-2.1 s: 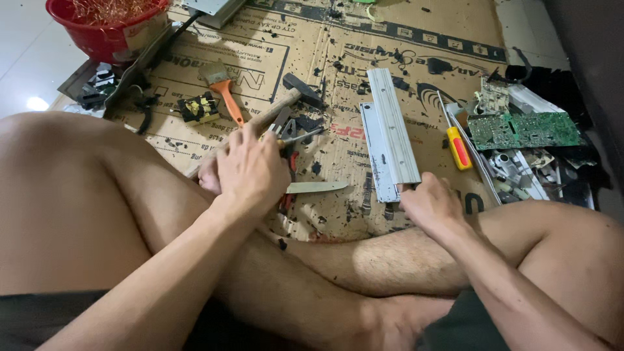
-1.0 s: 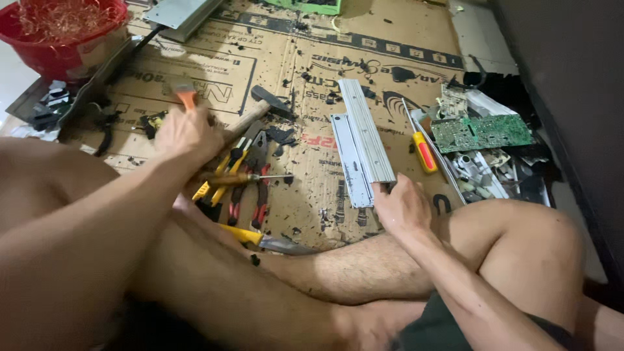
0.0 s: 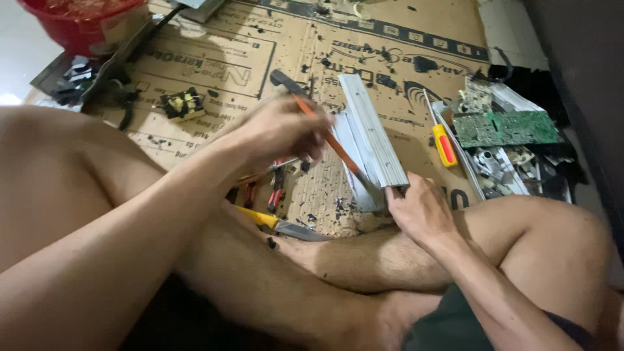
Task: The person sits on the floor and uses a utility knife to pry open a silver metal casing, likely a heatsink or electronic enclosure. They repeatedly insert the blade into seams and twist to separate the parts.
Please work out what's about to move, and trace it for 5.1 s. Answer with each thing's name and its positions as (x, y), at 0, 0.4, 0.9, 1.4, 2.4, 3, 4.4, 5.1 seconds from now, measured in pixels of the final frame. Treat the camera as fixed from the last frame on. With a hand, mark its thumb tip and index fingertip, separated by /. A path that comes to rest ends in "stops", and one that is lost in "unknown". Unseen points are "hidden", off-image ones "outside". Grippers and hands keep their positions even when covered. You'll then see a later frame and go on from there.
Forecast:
silver ribbed metal casing: (369, 141) (369, 138) (368, 139) (363, 130) (369, 131) (366, 130) (376, 124) (383, 125)
orange-handled paintbrush: (346, 159) (322, 123) (340, 145) (233, 62) stops
wooden-handled screwdriver: (265, 171) (265, 171) (271, 168) (274, 167) (354, 197) hidden hidden hidden
left hand: (330, 122)/(329, 125) (315, 108)/(312, 101) (332, 112)/(329, 121) (262, 160)/(256, 170) (363, 200)/(376, 207) (373, 201)/(364, 210) (367, 179)/(365, 185) (354, 178)/(360, 176)
right hand: (389, 185)/(395, 198) (387, 188)/(394, 199) (388, 188)/(393, 197) (366, 184)/(383, 191) (365, 176)/(402, 179) (354, 176)/(387, 181) (360, 174)/(388, 182) (372, 174)/(397, 181)

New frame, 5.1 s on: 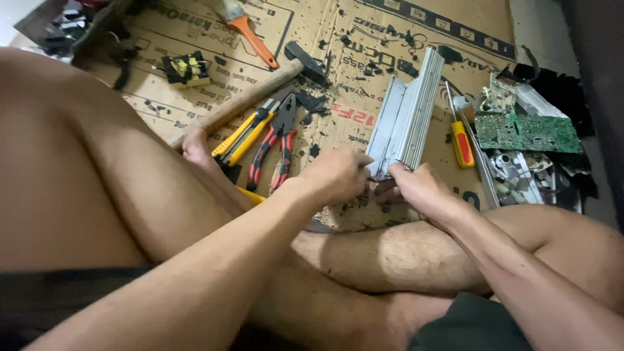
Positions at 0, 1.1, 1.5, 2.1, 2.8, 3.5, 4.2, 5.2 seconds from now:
silver ribbed metal casing: (406, 117) (460, 148) (363, 124) (384, 110) (384, 110) (384, 110) (384, 110) (384, 147)
wooden-handled screwdriver: hidden hidden (286, 112) (300, 123) (293, 121) (276, 117) (267, 103) hidden
yellow-handled knife: (255, 198) (255, 198) (255, 198) (255, 198) (315, 187) (341, 141) (338, 113) (272, 128)
left hand: (365, 170)/(371, 169) (389, 152)/(372, 179) (283, 122)/(287, 126) (302, 139)/(298, 124) (293, 133)/(292, 121) (273, 123)/(273, 119) (265, 115)/(262, 109) (338, 160)/(339, 160)
right hand: (388, 168)/(410, 179) (463, 156)/(427, 168) (403, 148)/(396, 153) (348, 193)/(349, 197) (354, 157)/(351, 155) (287, 167)/(286, 174) (310, 164)/(311, 150) (385, 178)/(410, 149)

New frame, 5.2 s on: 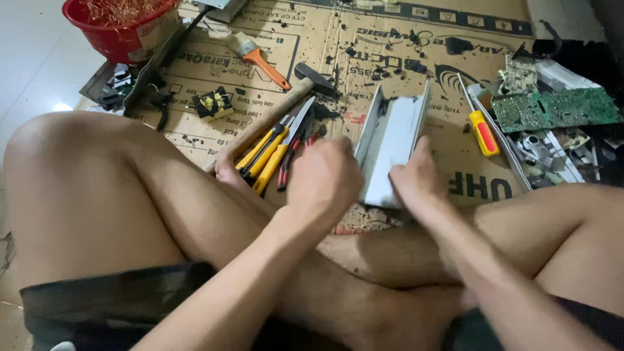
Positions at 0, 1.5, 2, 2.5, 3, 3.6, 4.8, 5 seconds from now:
silver ribbed metal casing: (392, 146) (400, 133) (395, 131) (412, 123) (409, 124) (406, 127) (400, 139) (397, 137)
left hand: (350, 164)/(353, 164) (382, 156)/(372, 157) (391, 143)/(377, 145) (388, 144)/(383, 144) (389, 145)/(378, 148) (384, 141)/(376, 144) (337, 134)/(335, 143) (340, 140)/(338, 147)
right hand: (399, 176)/(422, 145) (401, 156)/(409, 150) (390, 173)/(403, 164) (424, 134)/(389, 163) (409, 144)/(405, 153) (401, 172)/(405, 137) (436, 156)/(418, 134) (431, 158)/(418, 140)

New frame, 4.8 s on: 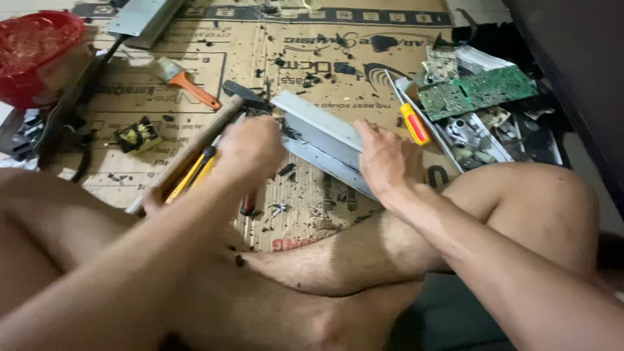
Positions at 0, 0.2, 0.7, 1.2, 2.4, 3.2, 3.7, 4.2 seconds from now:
silver ribbed metal casing: (330, 144) (327, 142) (321, 154) (319, 157) (325, 156) (318, 155) (320, 146) (334, 147)
wooden-handled screwdriver: hidden hidden (260, 156) (257, 163) hidden hidden (239, 171) (257, 182)
left hand: (269, 148)/(270, 157) (274, 154)/(274, 161) (250, 166)/(247, 171) (245, 167)/(250, 171) (251, 186)/(251, 188) (261, 170)/(269, 177) (240, 179)/(246, 176) (260, 197)/(265, 191)
right hand: (370, 154)/(350, 136) (366, 156)/(352, 141) (370, 156)/(352, 138) (362, 152)/(349, 138) (371, 163)/(353, 140) (354, 156)/(359, 142) (364, 151)/(358, 129) (365, 153)/(374, 118)

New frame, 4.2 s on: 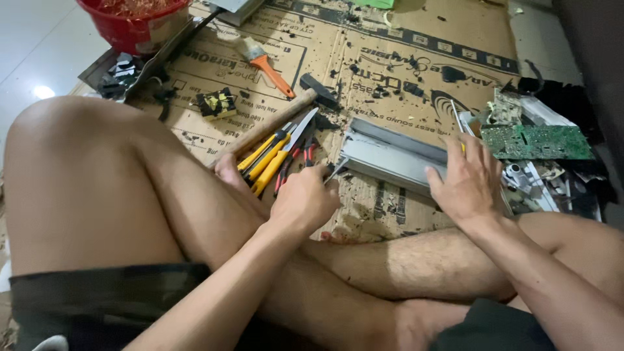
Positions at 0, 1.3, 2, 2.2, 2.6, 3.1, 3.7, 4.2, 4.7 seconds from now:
silver ribbed metal casing: (398, 159) (383, 150) (384, 150) (383, 149) (383, 147) (382, 144) (384, 149) (389, 143) (380, 152)
wooden-handled screwdriver: (331, 174) (344, 189) (350, 192) hidden hidden hidden hidden hidden (350, 204)
left hand: (335, 187)/(333, 183) (337, 214)/(332, 223) (338, 215)/(339, 223) (336, 219)/(336, 223) (341, 209)/(346, 213) (334, 210)/(338, 216) (355, 205)/(350, 198) (370, 183)/(367, 192) (341, 215)/(346, 215)
right hand: (428, 172)/(445, 142) (382, 197)/(407, 179) (374, 204)/(408, 179) (379, 198)/(404, 179) (375, 204)/(409, 176) (373, 198)/(408, 172) (379, 193)/(411, 179) (381, 178)/(400, 183) (404, 179)/(409, 173)

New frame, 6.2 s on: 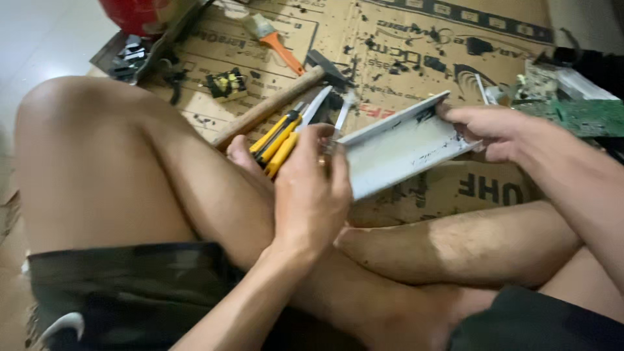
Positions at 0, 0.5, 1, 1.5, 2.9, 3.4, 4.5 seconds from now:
silver ribbed metal casing: (405, 148) (388, 147) (385, 147) (368, 134) (364, 132) (363, 146) (383, 120)
wooden-handled screwdriver: (336, 129) (347, 155) (351, 139) hidden hidden hidden hidden
left hand: (341, 147)/(335, 133) (353, 164)/(345, 152) (358, 146)/(359, 142) (359, 141)/(362, 135) (358, 103)/(356, 110) (354, 118)/(347, 127) (390, 132)/(386, 136)
right hand: (435, 112)/(438, 124) (372, 165)/(417, 164) (396, 138)/(421, 102) (374, 157)/(387, 84) (375, 90)/(384, 91) (362, 151)/(380, 96) (386, 153)/(401, 142)

